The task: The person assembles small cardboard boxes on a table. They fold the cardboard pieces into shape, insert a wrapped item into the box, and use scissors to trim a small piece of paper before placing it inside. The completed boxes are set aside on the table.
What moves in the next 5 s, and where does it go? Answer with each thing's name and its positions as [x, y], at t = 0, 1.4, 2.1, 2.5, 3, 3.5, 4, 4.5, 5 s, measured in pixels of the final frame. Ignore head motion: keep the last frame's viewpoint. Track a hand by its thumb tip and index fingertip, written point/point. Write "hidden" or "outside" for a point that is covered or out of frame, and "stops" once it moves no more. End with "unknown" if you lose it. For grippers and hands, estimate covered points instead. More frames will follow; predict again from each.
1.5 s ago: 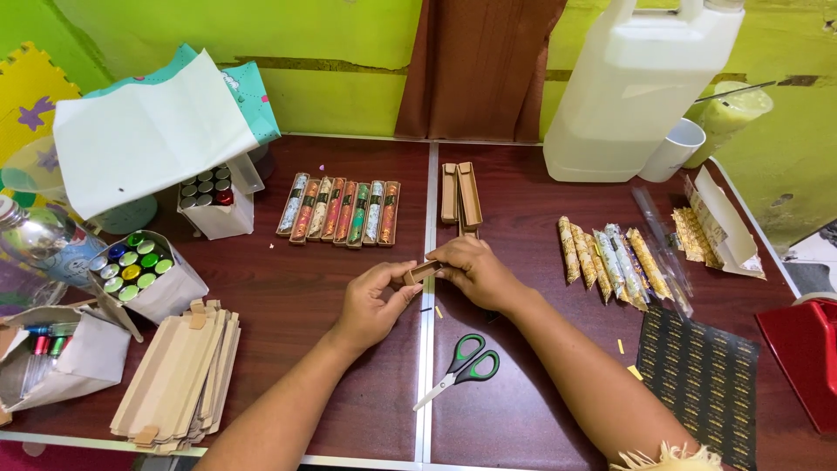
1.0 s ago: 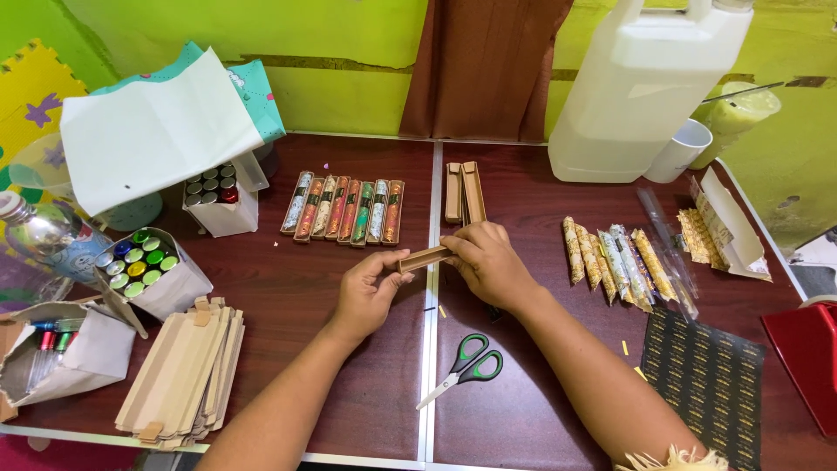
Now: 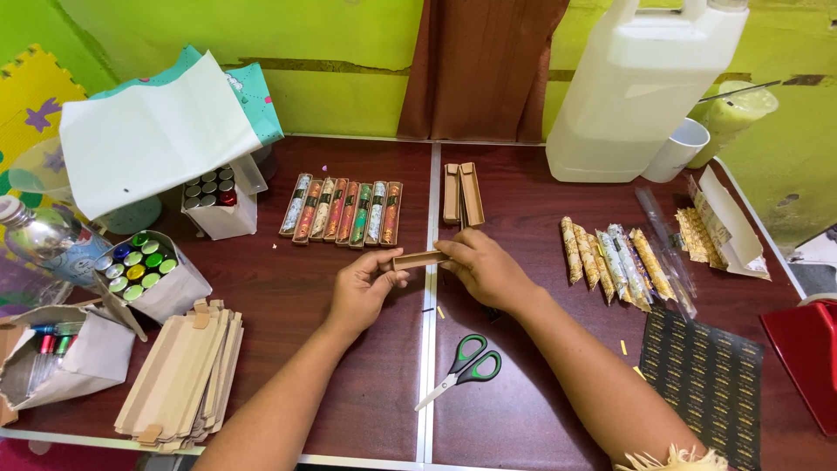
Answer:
narrow brown cardboard box: [422, 259] [419, 260] [415, 283] [422, 283] stops
left hand: [403, 272]/[402, 250] [402, 270]/[397, 244] [393, 299]/[392, 282] [397, 297]/[396, 282] [394, 301]/[396, 279] [401, 303]/[393, 256] [384, 256]/[380, 243] [384, 261]/[370, 278] [404, 276]/[390, 293]
right hand: [444, 264]/[437, 247] [437, 276]/[436, 254] [437, 292]/[435, 275] [443, 300]/[438, 271] [469, 296]/[458, 263] [456, 291]/[453, 258] [468, 250]/[452, 260] [512, 227]/[514, 229] [639, 232]/[642, 219]

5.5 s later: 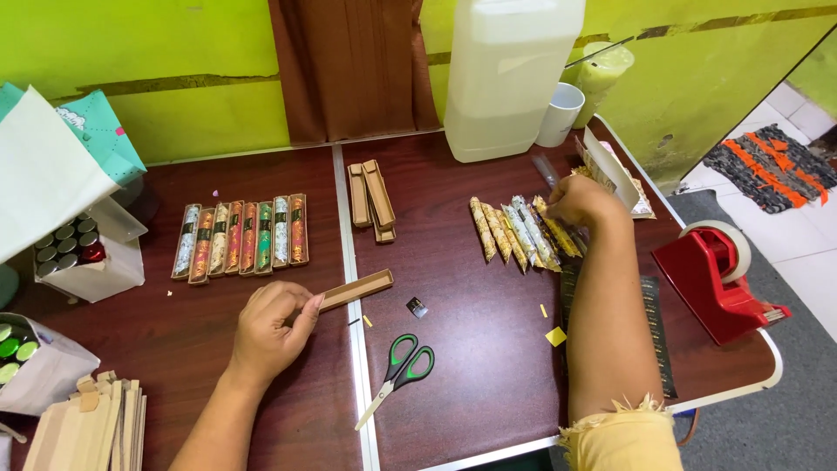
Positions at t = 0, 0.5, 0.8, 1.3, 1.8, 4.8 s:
gold patterned wrapped tube: [557, 228] [557, 228] [556, 226] [528, 187] [410, 222] [412, 225]
left hand: [320, 296]/[309, 314] [322, 298]/[310, 313] [322, 298]/[311, 315] [327, 300]/[317, 316] [388, 344]/[382, 343] unknown
right hand: [543, 217]/[549, 209] [544, 218]/[546, 206] [540, 224]/[544, 209] [530, 180]/[528, 158] [432, 210]/[414, 163] [424, 233]/[414, 217]

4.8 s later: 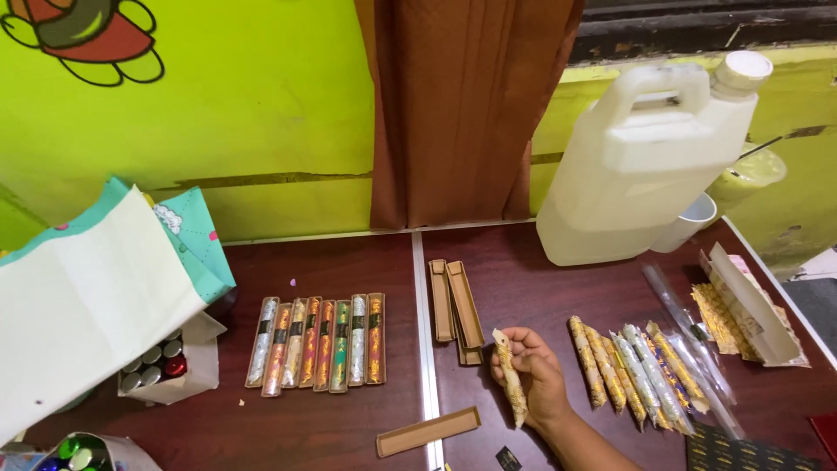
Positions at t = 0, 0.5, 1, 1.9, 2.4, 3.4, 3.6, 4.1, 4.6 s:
gold patterned wrapped tube: [510, 378] [501, 381] [496, 390] [486, 392] [451, 448] [420, 445] [419, 446] [455, 369] [440, 403]
right hand: [512, 361]/[501, 340] [501, 364]/[491, 346] [496, 375]/[488, 353] [490, 380]/[493, 353] [465, 440]/[468, 382] [442, 448]/[430, 431] [440, 446]/[427, 430] [479, 378]/[473, 364] [466, 403]/[455, 392]

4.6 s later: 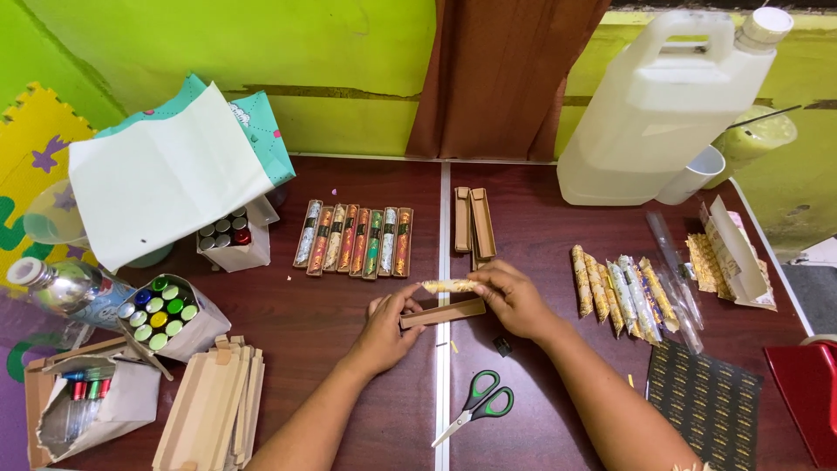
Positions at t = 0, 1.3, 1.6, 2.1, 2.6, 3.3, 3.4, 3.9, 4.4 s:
narrow brown cardboard box: [442, 314] [433, 321] [431, 322] [429, 323] [428, 323] [436, 311] [437, 311] [436, 317] [426, 326]
gold patterned wrapped tube: [455, 285] [431, 316] [427, 317] [424, 317] [424, 318] [435, 307] [435, 307] [436, 313] [423, 322]
left hand: [420, 333]/[419, 286] [421, 332]/[420, 283] [420, 332]/[421, 285] [422, 332]/[422, 286] [422, 332]/[423, 288] [412, 328]/[419, 290] [414, 329]/[422, 297] [422, 328]/[425, 311] [427, 336]/[431, 314]
right hand: [476, 287]/[468, 278] [450, 316]/[451, 314] [450, 318]/[443, 313] [444, 324]/[439, 317] [449, 324]/[440, 320] [462, 314]/[462, 287] [462, 314]/[461, 290] [451, 321]/[455, 307] [444, 331]/[436, 323]

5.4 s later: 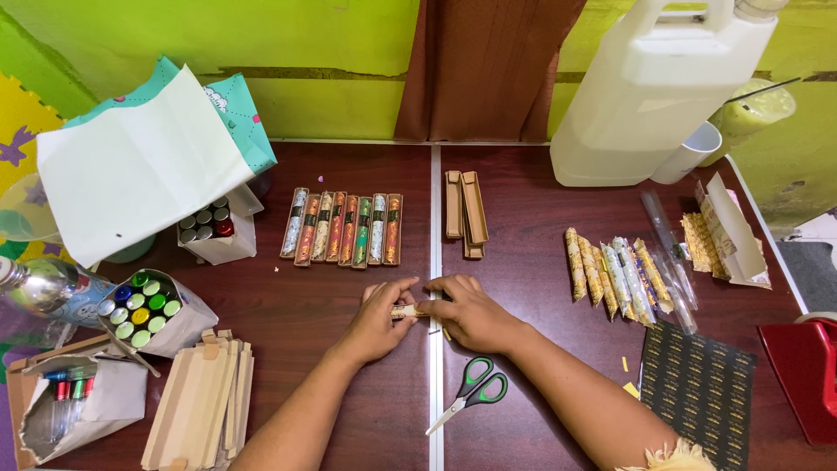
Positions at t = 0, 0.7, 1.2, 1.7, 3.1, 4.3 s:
gold patterned wrapped tube: [411, 311] [430, 308] [431, 305] [429, 305] [414, 315] [412, 318]
small black paper label: [498, 336] [498, 336] [498, 336] [485, 337] [433, 314] [429, 317]
left hand: [412, 323]/[417, 283] [413, 325]/[419, 287] [413, 323]/[420, 289] [413, 323]/[419, 287] [422, 328]/[426, 289] [423, 328]/[423, 315]
right hand: [437, 318]/[422, 312] [458, 285]/[448, 268] [477, 288]/[474, 283] [486, 342]/[489, 335] [444, 311]/[437, 309] [439, 314]/[435, 311]

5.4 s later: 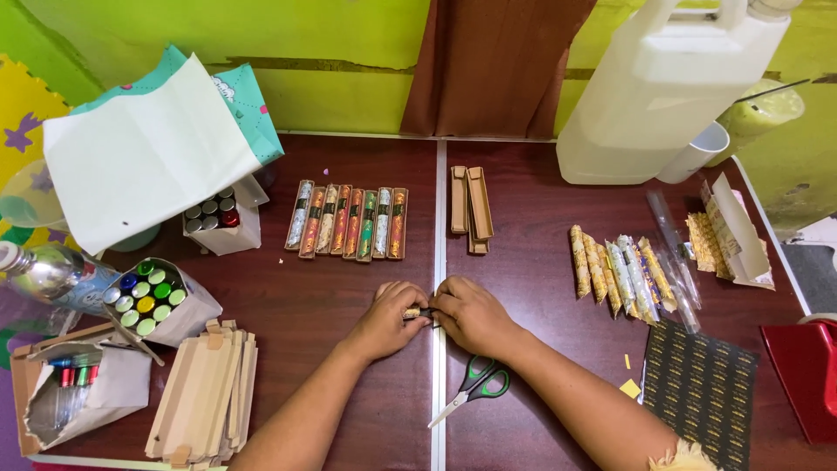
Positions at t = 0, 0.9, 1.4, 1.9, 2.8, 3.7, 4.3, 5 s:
gold patterned wrapped tube: [413, 313] [411, 311] [419, 308] [434, 313] stops
small black paper label: [428, 311] [431, 310] [436, 307] [428, 307] [407, 292] [405, 288] [401, 289] [394, 285]
green and black scissors: [469, 391] [469, 391] [469, 391] [469, 391] [466, 397] [460, 395] [451, 386] [452, 382]
left hand: [425, 324]/[424, 309] [423, 322]/[422, 309] [423, 322]/[426, 298] [435, 320]/[431, 317] [408, 297]/[406, 295] [404, 293]/[401, 275] [400, 292]/[394, 281] [392, 289]/[385, 278]
right hand: [436, 314]/[438, 312] [440, 317]/[440, 309] [441, 317]/[445, 315] [437, 311]/[437, 300] [472, 367]/[464, 360] [492, 395]/[474, 377] [473, 399]/[467, 383] [475, 405]/[466, 381]

